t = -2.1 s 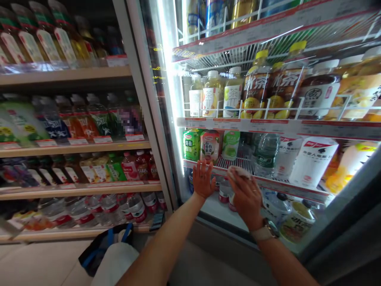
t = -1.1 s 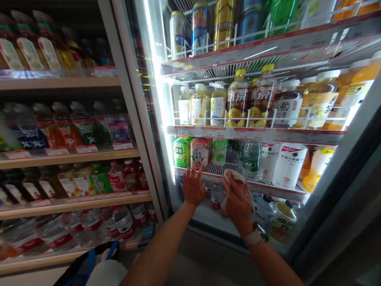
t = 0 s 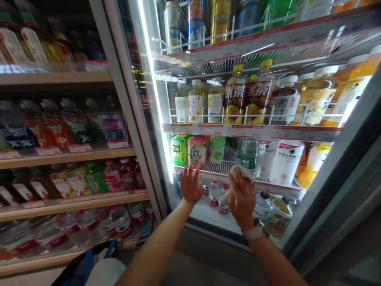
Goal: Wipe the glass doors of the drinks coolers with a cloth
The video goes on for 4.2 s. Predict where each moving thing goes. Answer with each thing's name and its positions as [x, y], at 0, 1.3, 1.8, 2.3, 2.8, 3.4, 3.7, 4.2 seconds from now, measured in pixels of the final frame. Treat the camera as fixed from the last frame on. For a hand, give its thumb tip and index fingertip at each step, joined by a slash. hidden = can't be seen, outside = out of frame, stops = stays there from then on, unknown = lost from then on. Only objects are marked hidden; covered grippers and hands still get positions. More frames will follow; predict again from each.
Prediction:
white cleaning cloth: [239, 176] [213, 194] [259, 176] [235, 184] [243, 178] [231, 178] [210, 188] [279, 160]
right hand: [235, 189]/[229, 174] [217, 206]/[203, 195] [253, 187]/[247, 170] [233, 196]/[224, 182] [242, 191]/[231, 177] [230, 192]/[218, 177] [215, 199]/[200, 188] [264, 173]/[272, 150]

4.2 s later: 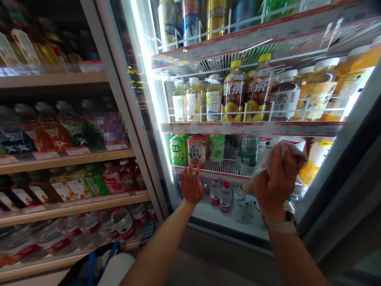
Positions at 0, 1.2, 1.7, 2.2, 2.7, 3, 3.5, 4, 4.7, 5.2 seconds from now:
white cleaning cloth: [280, 157] [280, 166] [211, 189] [307, 166] [212, 186] [216, 184] [300, 169] [211, 185] [287, 165] [210, 187]
right hand: [265, 171]/[273, 147] [268, 177]/[276, 159] [216, 200]/[199, 190] [286, 173]/[309, 152] [216, 196]/[201, 186] [223, 195]/[208, 182] [285, 178]/[297, 158] [214, 196]/[198, 188] [273, 175]/[287, 156] [212, 198]/[196, 189]

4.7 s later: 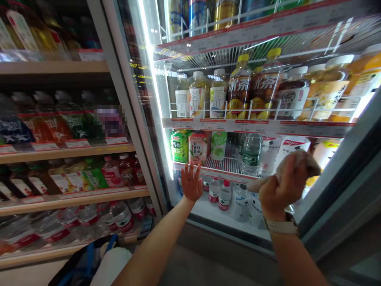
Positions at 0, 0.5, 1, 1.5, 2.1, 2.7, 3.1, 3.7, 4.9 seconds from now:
white cleaning cloth: [293, 165] [210, 185] [318, 165] [227, 170] [210, 182] [209, 186] [209, 198] [206, 202] [145, 148]
left hand: [200, 179]/[198, 168] [201, 179]/[198, 167] [199, 179]/[198, 167] [200, 180]/[198, 167] [199, 179]/[198, 166] [214, 187]/[211, 184] [209, 184]/[207, 181] [216, 199]/[207, 196] [164, 155]/[167, 146]
right hand: [276, 176]/[293, 157] [213, 196]/[197, 186] [292, 174]/[318, 152] [224, 183]/[214, 168] [207, 197]/[199, 181] [215, 192]/[209, 177] [216, 187]/[216, 170] [218, 195]/[215, 174] [210, 193]/[198, 186]

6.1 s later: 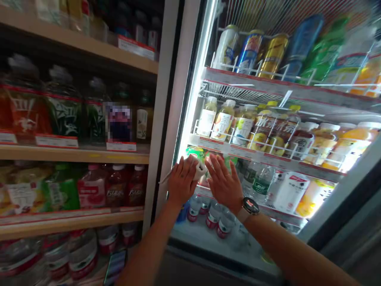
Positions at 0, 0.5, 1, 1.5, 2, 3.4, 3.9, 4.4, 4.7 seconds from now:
white cleaning cloth: [190, 169] [176, 168] [179, 171] [184, 170] [183, 174] [196, 188] [191, 185] [187, 186] [177, 175]
left hand: [197, 178]/[198, 162] [184, 175]/[182, 161] [187, 179]/[186, 166] [190, 178]/[193, 165] [192, 180]/[199, 167] [198, 191]/[205, 178] [194, 190]/[204, 180] [196, 189]/[201, 175] [187, 181]/[186, 166]
right hand: [209, 178]/[206, 161] [208, 178]/[206, 161] [222, 184]/[218, 168] [222, 184]/[219, 168] [221, 184]/[219, 169] [221, 185]/[219, 170] [214, 185]/[218, 170] stops

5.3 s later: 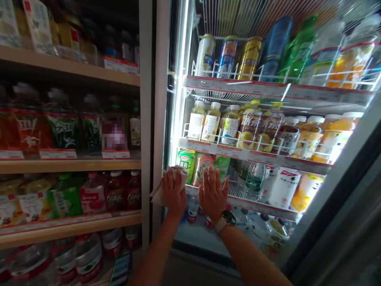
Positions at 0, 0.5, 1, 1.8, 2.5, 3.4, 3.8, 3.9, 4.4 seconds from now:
white cleaning cloth: [170, 181] [166, 181] [177, 173] [179, 175] [174, 160] [206, 192] [168, 172] [187, 179] [168, 168]
left hand: [182, 185]/[177, 172] [177, 185]/[172, 172] [184, 180]/[182, 166] [190, 181]/[191, 168] [183, 168]/[180, 154] [210, 195]/[222, 185] [178, 177]/[170, 164] [191, 184]/[189, 172] [174, 176]/[177, 163]
right hand: [201, 185]/[205, 171] [201, 185]/[205, 171] [222, 189]/[223, 173] [225, 187]/[228, 171] stops

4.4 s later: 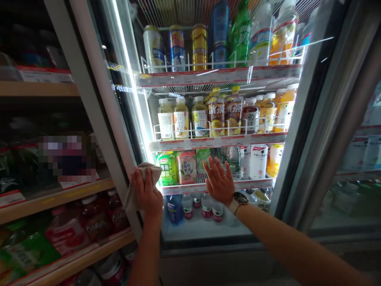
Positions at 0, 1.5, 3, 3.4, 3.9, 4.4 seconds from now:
white cleaning cloth: [144, 178] [144, 178] [174, 185] [176, 186] [151, 182] [191, 193]
left hand: [155, 184]/[152, 171] [158, 181]/[146, 171] [181, 191]/[183, 181] [183, 192]/[183, 181] [157, 188]/[153, 178] [194, 196]/[202, 187]

